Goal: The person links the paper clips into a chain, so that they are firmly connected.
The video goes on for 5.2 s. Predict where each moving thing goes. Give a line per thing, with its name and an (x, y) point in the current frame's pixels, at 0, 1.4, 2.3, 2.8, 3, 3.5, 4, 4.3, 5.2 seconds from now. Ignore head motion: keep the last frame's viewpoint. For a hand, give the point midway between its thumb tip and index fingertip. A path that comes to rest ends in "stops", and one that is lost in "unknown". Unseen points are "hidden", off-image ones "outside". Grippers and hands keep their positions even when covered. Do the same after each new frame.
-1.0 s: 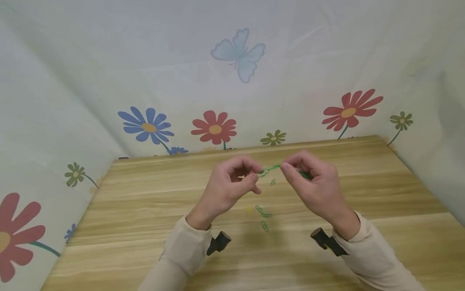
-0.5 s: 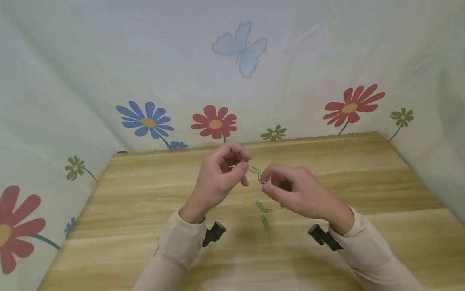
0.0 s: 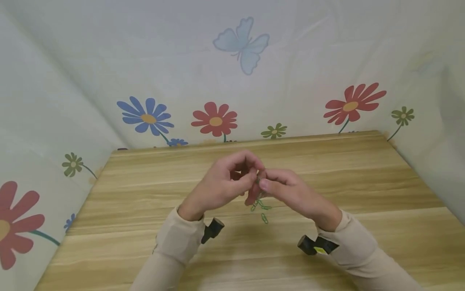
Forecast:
paper clip chain: (257, 194) (283, 177) (304, 158) (302, 161) (300, 161) (297, 165) (285, 159) (281, 166) (286, 174)
green paper clip: (258, 177) (274, 157) (303, 132) (300, 136) (297, 138) (289, 144) (282, 153) (276, 163) (272, 172)
yellow paper clip: hidden (239, 185) hidden hidden hidden hidden hidden (257, 165) (264, 171)
left hand: (255, 174) (240, 156) (235, 181) (234, 185) (234, 186) (230, 192) (244, 173) (252, 166) (264, 162)
right hand: (249, 187) (273, 167) (297, 144) (294, 150) (293, 151) (287, 156) (280, 163) (276, 169) (273, 176)

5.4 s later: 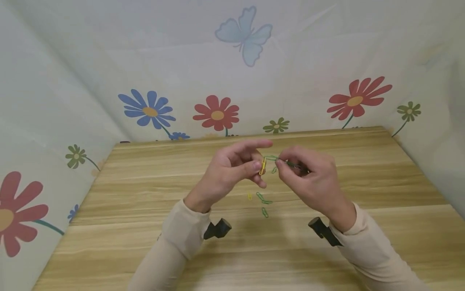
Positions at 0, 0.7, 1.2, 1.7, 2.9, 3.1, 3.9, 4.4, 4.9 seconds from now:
paper clip chain: (286, 163) (268, 167) (257, 182) (270, 184) (294, 182) (295, 182) (299, 183) (300, 182) (302, 181)
green paper clip: (271, 158) (257, 162) hidden hidden hidden hidden hidden hidden hidden
yellow paper clip: (263, 166) (247, 155) (250, 159) (258, 162) (284, 140) (281, 141) (282, 142) (284, 141) (286, 139)
green paper clip: (260, 196) (260, 196) (260, 196) (260, 196) (260, 196) (260, 196) (260, 196) (263, 197) (264, 180)
left hand: (262, 154) (239, 144) (245, 148) (252, 156) (245, 192) (243, 197) (241, 197) (254, 193) (257, 186)
right hand: (273, 164) (258, 172) (247, 176) (259, 171) (281, 150) stops

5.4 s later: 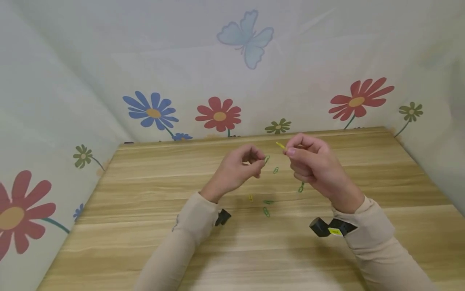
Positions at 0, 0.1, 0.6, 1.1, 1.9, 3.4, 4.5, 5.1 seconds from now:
paper clip chain: (302, 184) (301, 184) (298, 186) (298, 188) (249, 178) (325, 161) (319, 183) (311, 191)
yellow paper clip: (280, 146) (277, 149) (272, 158) (269, 161) (258, 165) hidden hidden hidden
green paper clip: (266, 160) (266, 157) (265, 156) (263, 160) (259, 153) (305, 133) (296, 144) (279, 155)
green paper clip: (269, 202) (269, 202) (269, 202) (269, 202) (269, 202) (269, 202) (273, 183) (267, 160)
left hand: (260, 162) (259, 160) (258, 158) (257, 160) (253, 158) (267, 192) (265, 186) (262, 159)
right hand: (282, 153) (279, 154) (272, 163) (270, 166) (260, 162) (304, 147) (295, 154) (280, 162)

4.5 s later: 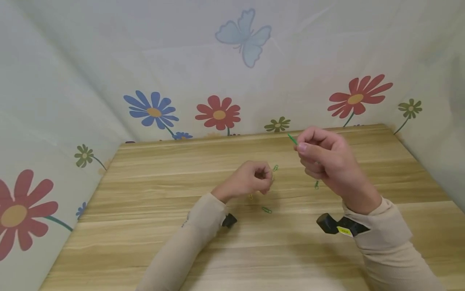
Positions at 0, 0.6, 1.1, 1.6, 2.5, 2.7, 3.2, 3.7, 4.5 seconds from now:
paper clip chain: (316, 178) (308, 186) (300, 171) (300, 172) (274, 186) (293, 194) (292, 201) (288, 203) (285, 205)
green paper clip: (293, 140) (277, 152) (271, 160) (269, 161) hidden hidden hidden hidden hidden
green paper clip: (272, 180) (264, 156) (263, 155) (261, 153) (263, 159) (263, 158) (264, 156) (265, 159) (265, 161)
left hand: (264, 183) (261, 155) (258, 154) (252, 148) (258, 155) (259, 154) (261, 155) stops
right hand: (293, 149) (278, 158) (272, 167) (270, 169) (261, 168) (261, 167) (261, 166) (263, 167) (264, 170)

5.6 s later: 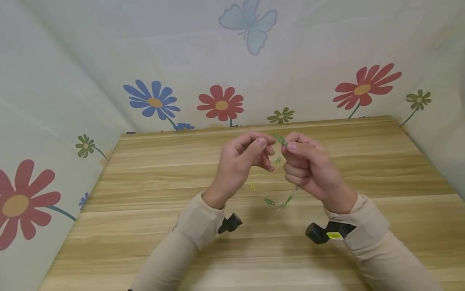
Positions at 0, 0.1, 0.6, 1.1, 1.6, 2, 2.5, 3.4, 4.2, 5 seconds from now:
paper clip chain: (293, 192) (295, 194) (308, 183) (317, 154) (317, 153) (315, 154) (311, 174) (305, 188) (307, 191) (300, 189)
green paper clip: (280, 140) (285, 138) (310, 117) (321, 111) (322, 111) (317, 114) (304, 121) (273, 148) (272, 152) (270, 154)
yellow paper clip: (253, 188) (253, 188) (253, 188) (253, 188) (253, 188) hidden hidden (263, 150) (258, 146) (264, 154)
left hand: (266, 144) (270, 150) (268, 186) (263, 200) (246, 176) (247, 185) (246, 192) (257, 147) (248, 141) (256, 146)
right hand: (281, 148) (285, 146) (306, 130) (317, 123) (317, 125) (313, 128) (303, 133) (274, 156) (272, 161) (272, 159)

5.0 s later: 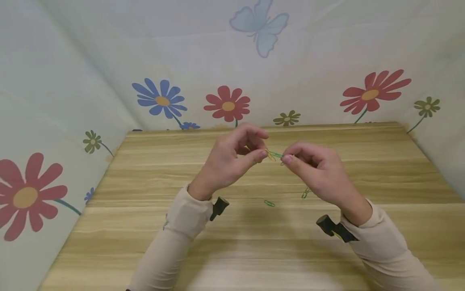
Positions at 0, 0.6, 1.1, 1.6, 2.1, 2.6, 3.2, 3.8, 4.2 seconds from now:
paper clip chain: (305, 191) (304, 193) (306, 195) (290, 189) (282, 184) (308, 191) (321, 185) (316, 189) (316, 193)
yellow paper clip: (270, 154) (269, 153) (265, 151) (270, 153) (275, 157) (293, 143) (307, 137) (295, 144) (283, 154)
green paper clip: (270, 203) (270, 203) (270, 203) (270, 203) (270, 203) (270, 203) (272, 203) (277, 170) (271, 152)
left hand: (262, 147) (261, 148) (256, 144) (261, 146) (265, 151) (266, 162) (262, 198) (267, 172) (262, 154)
right hand: (279, 160) (277, 165) (275, 168) (268, 167) (274, 167) (292, 154) (307, 148) (295, 155) (286, 162)

